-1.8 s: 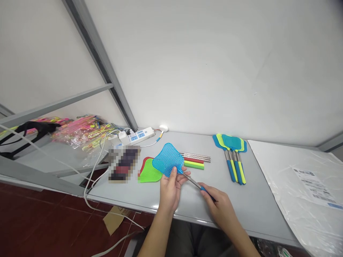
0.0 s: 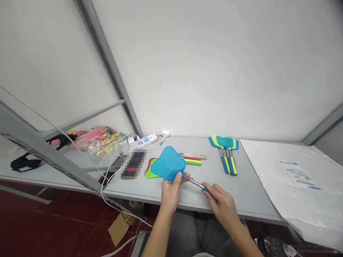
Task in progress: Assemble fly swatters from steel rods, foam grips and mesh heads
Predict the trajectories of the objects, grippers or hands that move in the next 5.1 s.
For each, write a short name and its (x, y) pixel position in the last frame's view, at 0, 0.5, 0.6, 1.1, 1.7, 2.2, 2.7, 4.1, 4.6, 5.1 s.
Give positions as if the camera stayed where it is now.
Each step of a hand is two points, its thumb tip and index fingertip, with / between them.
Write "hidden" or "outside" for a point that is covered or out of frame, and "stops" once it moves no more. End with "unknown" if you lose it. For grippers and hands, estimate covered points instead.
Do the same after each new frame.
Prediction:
blue mesh swatter head: (169, 163) (167, 176) (168, 177) (202, 134) (198, 138) (187, 146) (151, 145) (126, 135) (138, 143) (186, 151)
steel rod with blue foam grip: (204, 188) (210, 205) (213, 207) (215, 172) (214, 166) (212, 170) (208, 179) (269, 190) (286, 184) (235, 174)
left hand: (180, 173)/(183, 172) (183, 188)/(188, 186) (183, 189)/(190, 187) (207, 145)/(215, 153) (202, 143)/(211, 150) (198, 154)/(205, 160) (163, 152)/(170, 159) (146, 141)/(151, 144) (140, 144)/(146, 141) (193, 152)/(198, 149)
right hand: (206, 192)/(200, 184) (214, 212)/(207, 200) (216, 216)/(209, 202) (214, 174)/(210, 172) (211, 163)/(207, 169) (207, 167)/(202, 168) (206, 179)/(209, 187) (257, 194)/(264, 199) (279, 187)/(286, 188) (215, 168)/(221, 172)

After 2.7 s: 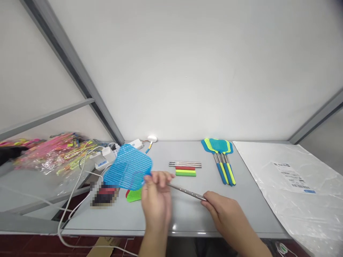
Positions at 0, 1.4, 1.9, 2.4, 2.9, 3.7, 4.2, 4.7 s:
blue mesh swatter head: (128, 167) (89, 155) (113, 160) (178, 165) (166, 153) (221, 137) (215, 142) (218, 142)
steel rod with blue foam grip: (207, 200) (287, 219) (289, 195) (236, 188) (200, 177) (227, 159) (224, 162) (224, 162)
left hand: (146, 176)/(158, 183) (124, 158)/(130, 163) (116, 161)/(124, 157) (186, 165)/(192, 161) (175, 156)/(182, 153) (215, 172)/(221, 177) (216, 172)/(221, 179) (217, 173)/(222, 180)
right hand: (205, 201)/(209, 211) (264, 213)/(271, 217) (284, 199)/(288, 198) (213, 182)/(220, 186) (211, 185)/(212, 191) (227, 164)/(228, 164) (226, 164)/(228, 168) (226, 166)/(227, 167)

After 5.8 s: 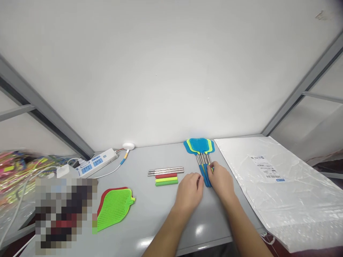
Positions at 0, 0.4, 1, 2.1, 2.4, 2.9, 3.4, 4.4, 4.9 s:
blue mesh swatter head: (199, 145) (199, 145) (199, 145) (205, 145) (206, 145) stops
green foam grip: (167, 183) (167, 183) (167, 183) (167, 183) (167, 183) (167, 183) (165, 194) (171, 207) (180, 226)
telescopic steel rod: (166, 173) (166, 173) (166, 173) (166, 173) (166, 173) (166, 173) (165, 175) (212, 202) (210, 203)
left hand: (202, 177)/(202, 184) (208, 171)/(202, 173) (204, 171)/(202, 174) (207, 168)/(206, 172) (207, 169)/(205, 173) (170, 182)/(172, 185) (162, 198)/(163, 196) (168, 209)/(171, 208) (179, 224)/(178, 233)
right hand: (209, 166)/(210, 169) (206, 159)/(208, 162) (205, 157)/(206, 159) (209, 156)/(211, 161) (210, 153)/(211, 158) (183, 168)/(184, 170) (164, 172)/(164, 166) (206, 191)/(207, 192) (208, 182)/(203, 183)

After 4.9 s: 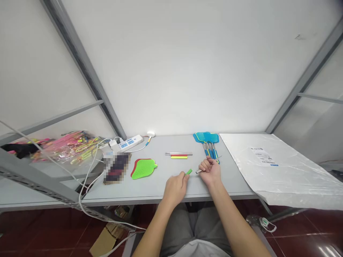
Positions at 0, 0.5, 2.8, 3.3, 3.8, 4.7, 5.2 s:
green foam grip: (188, 173) (181, 170) hidden hidden hidden (162, 160) (168, 162)
telescopic steel rod: (209, 165) (195, 150) hidden hidden hidden (176, 149) (165, 161)
left hand: (187, 176)/(186, 183) (182, 174)/(182, 181) (181, 163)/(186, 161) unknown
right hand: (209, 153)/(205, 154) (189, 149)/(189, 150) (167, 148)/(166, 155) (166, 150)/(165, 157) (165, 148)/(163, 155) (173, 147)/(169, 148) (168, 166)/(169, 164)

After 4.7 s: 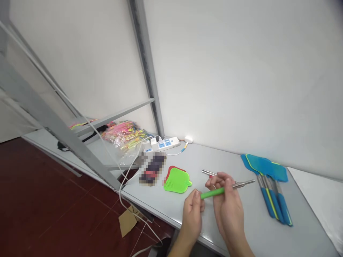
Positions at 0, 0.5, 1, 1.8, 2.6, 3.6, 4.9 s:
green foam grip: (211, 193) (216, 193) (214, 195) (212, 197) hidden (249, 225) (236, 224)
telescopic steel rod: (236, 186) (206, 184) (204, 186) (201, 189) (241, 189) (227, 207) (214, 207)
green mesh swatter head: (177, 181) (180, 181) (181, 181) (182, 177) (216, 185) (196, 175) (175, 177)
left hand: (196, 191)/(200, 205) (186, 190)/(180, 173) (188, 193)/(186, 181) (178, 184)/(183, 178) (216, 191)/(216, 184) (206, 187)/(210, 185) (202, 196)/(205, 196)
right hand: (229, 179)/(220, 176) (209, 191)/(209, 187) unknown

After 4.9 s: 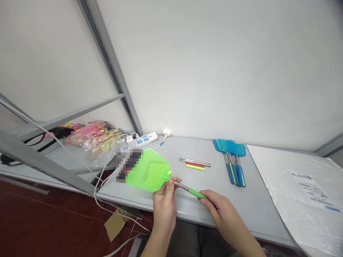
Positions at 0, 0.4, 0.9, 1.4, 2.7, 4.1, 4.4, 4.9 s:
green foam grip: (200, 196) (227, 207) (308, 254) outside outside outside outside outside
telescopic steel rod: (183, 187) (188, 192) (234, 222) outside (222, 253) outside (216, 246) (233, 233)
green mesh swatter head: (148, 170) (130, 171) (159, 189) outside (84, 226) (110, 223) (150, 241) (174, 220)
left hand: (171, 180)/(175, 180) (157, 179)/(162, 179) (204, 209)/(210, 207) outside (175, 230)/(183, 224) (119, 208)/(131, 192) (166, 227)/(174, 205) (176, 223)/(183, 208)
right hand: (201, 199)/(197, 200) (229, 211)/(223, 205) (293, 253)/(291, 242) outside outside outside (259, 252)/(249, 245) (269, 247)/(256, 238)

